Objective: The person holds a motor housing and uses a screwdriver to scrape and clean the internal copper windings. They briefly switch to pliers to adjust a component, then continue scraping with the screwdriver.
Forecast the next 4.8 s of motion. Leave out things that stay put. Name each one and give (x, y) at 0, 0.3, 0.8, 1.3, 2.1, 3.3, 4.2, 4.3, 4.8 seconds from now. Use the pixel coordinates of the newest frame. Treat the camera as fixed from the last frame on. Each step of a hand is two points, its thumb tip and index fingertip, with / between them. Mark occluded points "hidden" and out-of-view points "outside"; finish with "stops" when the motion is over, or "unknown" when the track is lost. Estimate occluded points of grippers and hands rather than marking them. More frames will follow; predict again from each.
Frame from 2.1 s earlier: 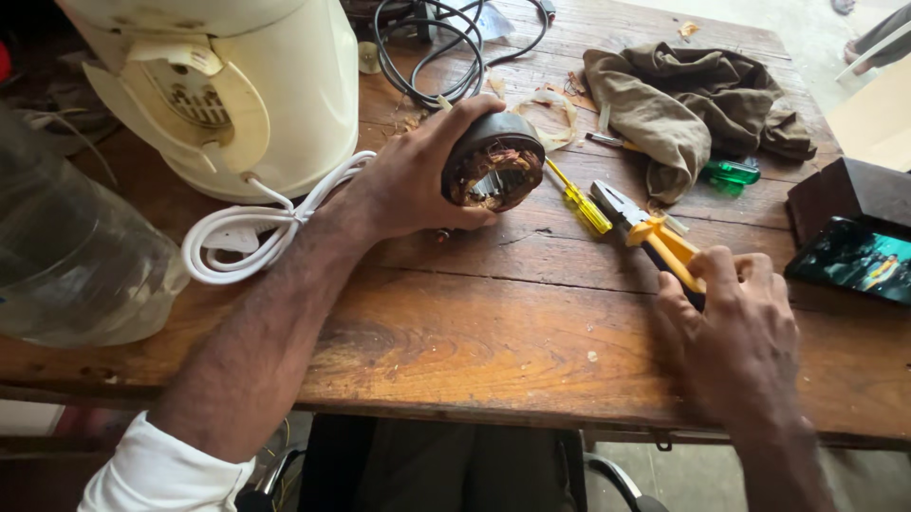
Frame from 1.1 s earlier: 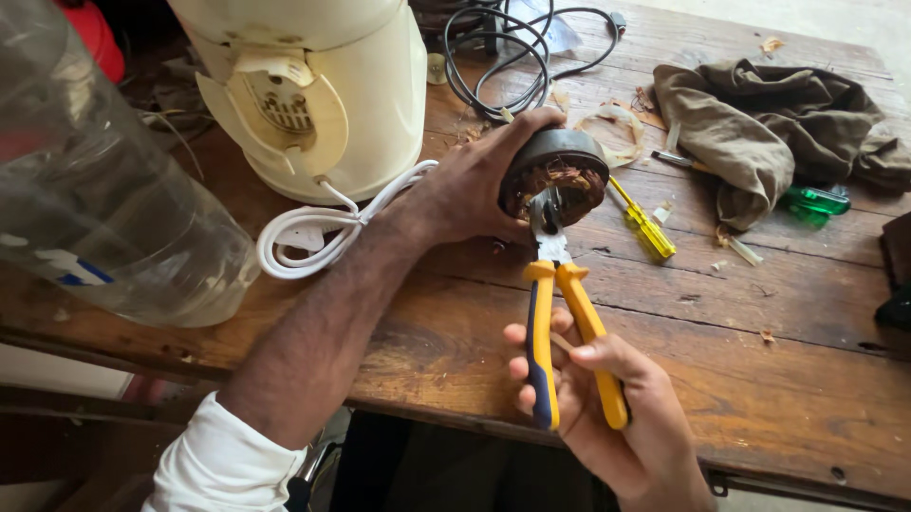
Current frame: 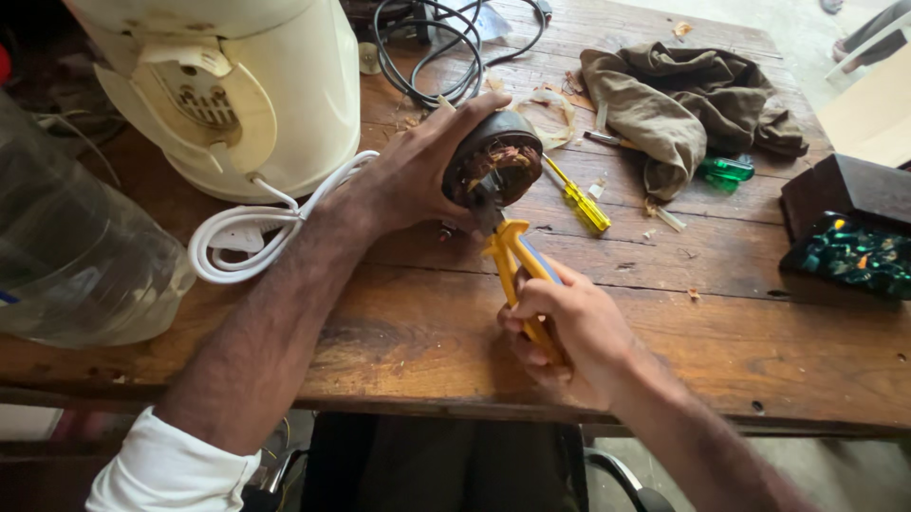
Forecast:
yellow-handled pliers: (511, 247) (538, 255) (662, 282) stops
yellow screwdriver: (578, 198) (578, 198) (578, 198) (578, 198) (525, 217) (504, 211) (511, 229) (512, 228) (494, 213)
left hand: (488, 235)/(507, 99) (482, 238)/(497, 102) (493, 221)/(498, 106) (508, 167)/(491, 117) (501, 218)/(505, 105) (496, 221)/(499, 116) (503, 219)/(501, 117) (493, 216)/(497, 115) (497, 216)/(496, 112)
right hand: (515, 310)/(524, 291) (540, 321)/(539, 303) (655, 327)/(696, 302) (601, 209)/(614, 185) (532, 237)/(535, 221) (517, 245)/(505, 225) (500, 242)/(503, 220) (501, 241)/(504, 218) (492, 238)/(494, 221)

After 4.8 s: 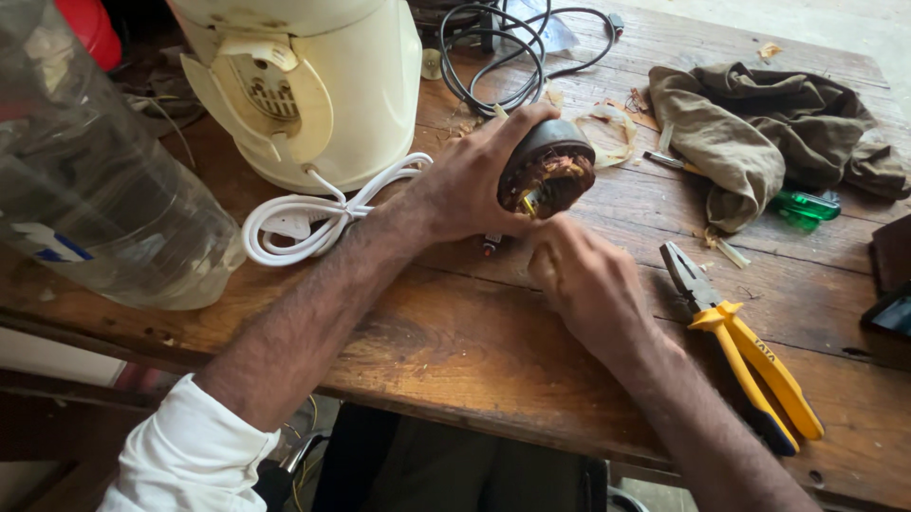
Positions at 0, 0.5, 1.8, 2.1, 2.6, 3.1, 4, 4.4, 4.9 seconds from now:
yellow screwdriver: (539, 223) (542, 224) (538, 222) (540, 225) (532, 205) (540, 214) (553, 215) stops
left hand: (545, 227)/(553, 112) (533, 220)/(545, 105) (533, 215)/(549, 103) (526, 219)/(539, 109) (529, 218)/(541, 102) stops
right hand: (536, 251)/(540, 232) (538, 246)/(542, 228) (536, 235)/(539, 208) (531, 230)/(533, 202) (529, 225)/(536, 202) (535, 221)/(540, 194) (539, 210)/(542, 194) stops

